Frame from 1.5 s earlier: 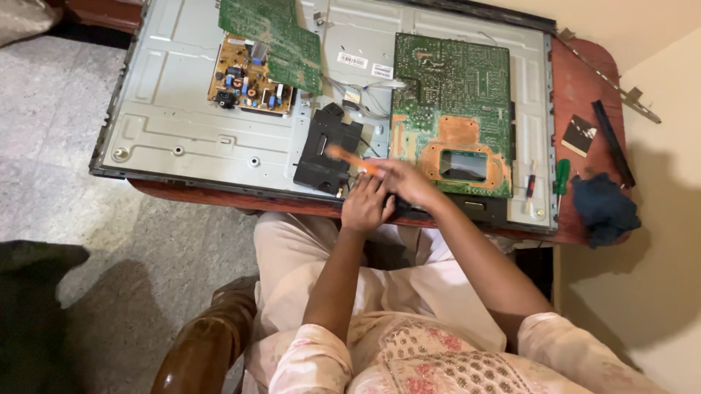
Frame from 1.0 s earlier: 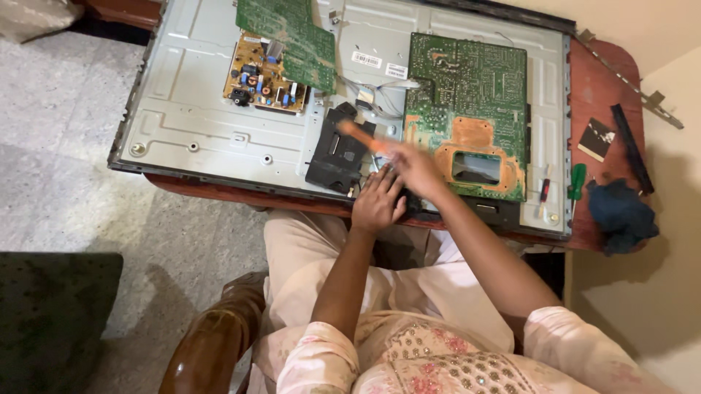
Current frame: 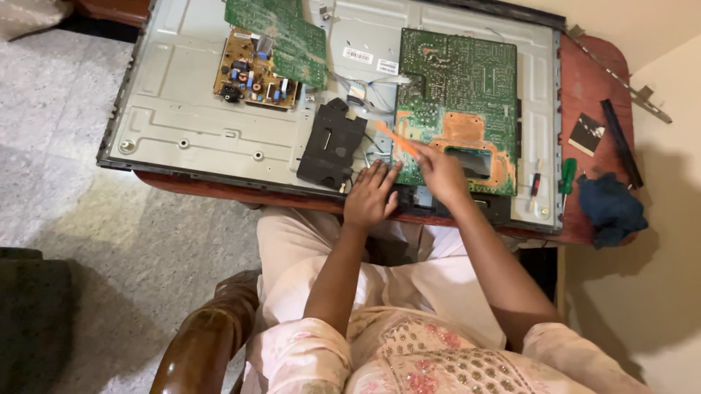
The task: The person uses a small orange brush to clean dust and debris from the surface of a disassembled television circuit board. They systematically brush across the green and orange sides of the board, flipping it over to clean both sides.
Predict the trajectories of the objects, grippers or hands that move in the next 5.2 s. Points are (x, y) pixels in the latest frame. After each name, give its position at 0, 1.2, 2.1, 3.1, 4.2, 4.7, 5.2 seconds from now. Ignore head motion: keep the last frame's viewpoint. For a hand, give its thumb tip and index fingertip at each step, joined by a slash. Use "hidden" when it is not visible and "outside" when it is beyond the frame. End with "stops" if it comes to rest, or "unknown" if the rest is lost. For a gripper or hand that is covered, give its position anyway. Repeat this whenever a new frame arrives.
orange toothbrush: (403, 143) (360, 142) (465, 170) (429, 179) (505, 190) (503, 210) (486, 207)
large green circuit board with copper-edged cutout: (457, 111) (457, 111) (473, 125) (460, 121) stops
left hand: (393, 194)/(395, 165) (393, 196)/(391, 170) (403, 197)/(389, 164) (381, 186)/(375, 174) stops
right hand: (411, 159)/(407, 147) (381, 152)/(370, 137) (472, 191)/(472, 174) (434, 201)/(429, 184) (511, 207)/(512, 191) (509, 231)/(512, 214) (489, 236)/(493, 216)

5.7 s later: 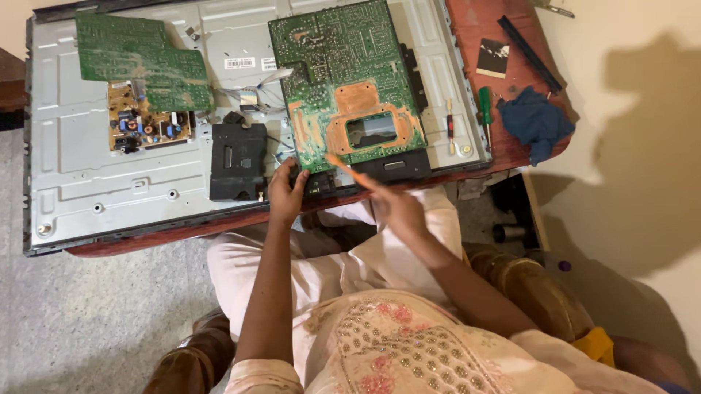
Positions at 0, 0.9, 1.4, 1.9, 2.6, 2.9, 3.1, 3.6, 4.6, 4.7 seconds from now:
orange toothbrush: (357, 176) (360, 178) (327, 172) (376, 125) (414, 121) (328, 151) (405, 126) (325, 151) (394, 89) (403, 82)
right hand: (377, 199)/(372, 185) (383, 199)/(374, 181) (354, 191)/(341, 177) (391, 142)/(384, 131) (423, 138)/(420, 124) (349, 169)/(338, 155) (414, 138)/(403, 120) (351, 170)/(338, 159) (409, 112)/(403, 98) (412, 108)/(406, 92)

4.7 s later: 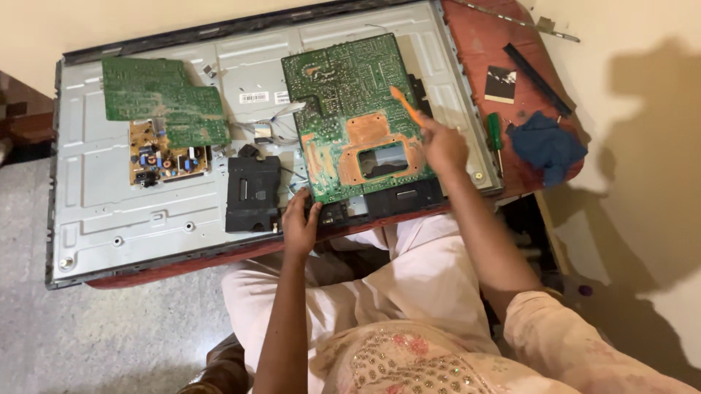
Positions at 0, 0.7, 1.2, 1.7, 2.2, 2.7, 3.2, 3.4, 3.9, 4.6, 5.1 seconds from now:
orange toothbrush: (412, 112) (414, 109) (350, 114) (334, 114) (331, 107) (385, 61) (301, 75) (352, 60) (410, 86) (436, 169) (416, 101)
right hand: (421, 135)/(415, 120) (423, 125)/(420, 111) (368, 128)/(362, 129) (353, 130)/(344, 115) (347, 121)/(341, 107) (395, 74)/(393, 61) (315, 86)/(304, 77) (362, 67)/(359, 66) (422, 103)/(418, 88) (447, 194)/(445, 174) (427, 120)/(424, 104)

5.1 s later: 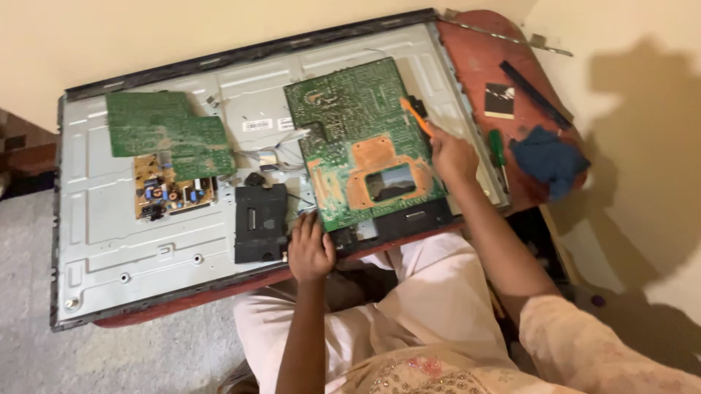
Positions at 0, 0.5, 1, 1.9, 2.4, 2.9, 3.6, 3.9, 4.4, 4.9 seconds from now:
orange toothbrush: (421, 121) (352, 101) (412, 94) (353, 154) (395, 144) (436, 146) (440, 156) (352, 195) (357, 200) (410, 172)
right hand: (433, 141)/(429, 124) (362, 113)/(359, 114) (421, 107)/(416, 95) (370, 169)/(363, 159) (411, 167)/(404, 148) (446, 165)/(444, 149) (452, 179)/(447, 161) (376, 216)/(364, 208) (376, 217)/(366, 207) (424, 192)/(418, 174)

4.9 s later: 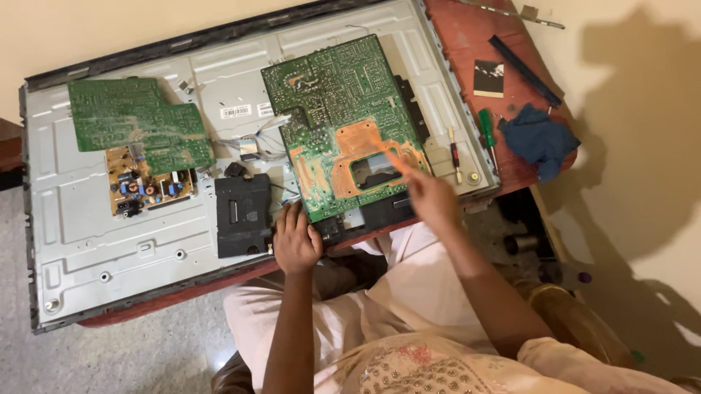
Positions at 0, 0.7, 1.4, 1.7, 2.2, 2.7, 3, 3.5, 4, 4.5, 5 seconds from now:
orange toothbrush: (394, 159) (364, 149) (371, 172) (362, 148) (376, 164) (418, 137) (315, 178) (337, 157) (350, 146) (394, 123) (381, 122)
right hand: (409, 179)/(402, 160) (381, 169)/(374, 154) (387, 192)/(380, 172) (375, 168)/(369, 151) (388, 183)/(381, 166) (424, 159)/(423, 140) (333, 194)/(325, 178) (354, 173)/(345, 156) (373, 153)/(363, 144) (409, 137)/(404, 126) (394, 153)/(389, 123)

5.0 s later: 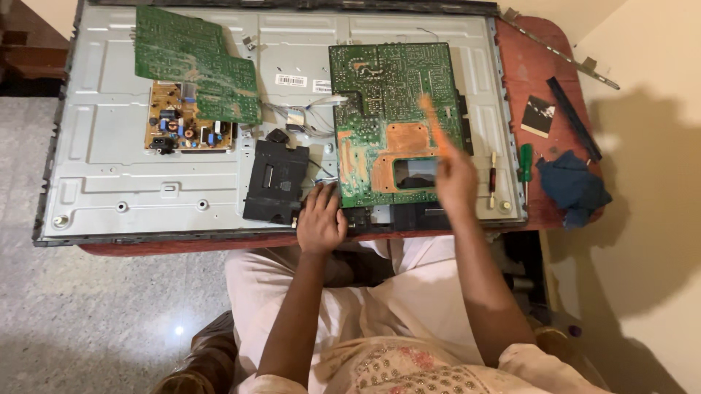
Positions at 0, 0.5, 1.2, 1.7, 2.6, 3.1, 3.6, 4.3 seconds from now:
orange toothbrush: (437, 129) (431, 134) (449, 145) (403, 164) (367, 181) (338, 186) (343, 179) (335, 190)
left hand: (341, 212)/(338, 190) (341, 211)/(338, 191) (341, 210)/(338, 187) (337, 210)/(334, 191) (333, 208)/(328, 189) (348, 201)/(357, 196) (331, 203)/(329, 191) (323, 216)/(321, 208)
right hand: (441, 162)/(444, 132) (441, 172)/(438, 143) (453, 175)/(454, 144) (410, 193)/(405, 165) (385, 210)/(375, 181) (393, 216)/(394, 191) (459, 171)/(468, 153) (453, 173)/(459, 151)

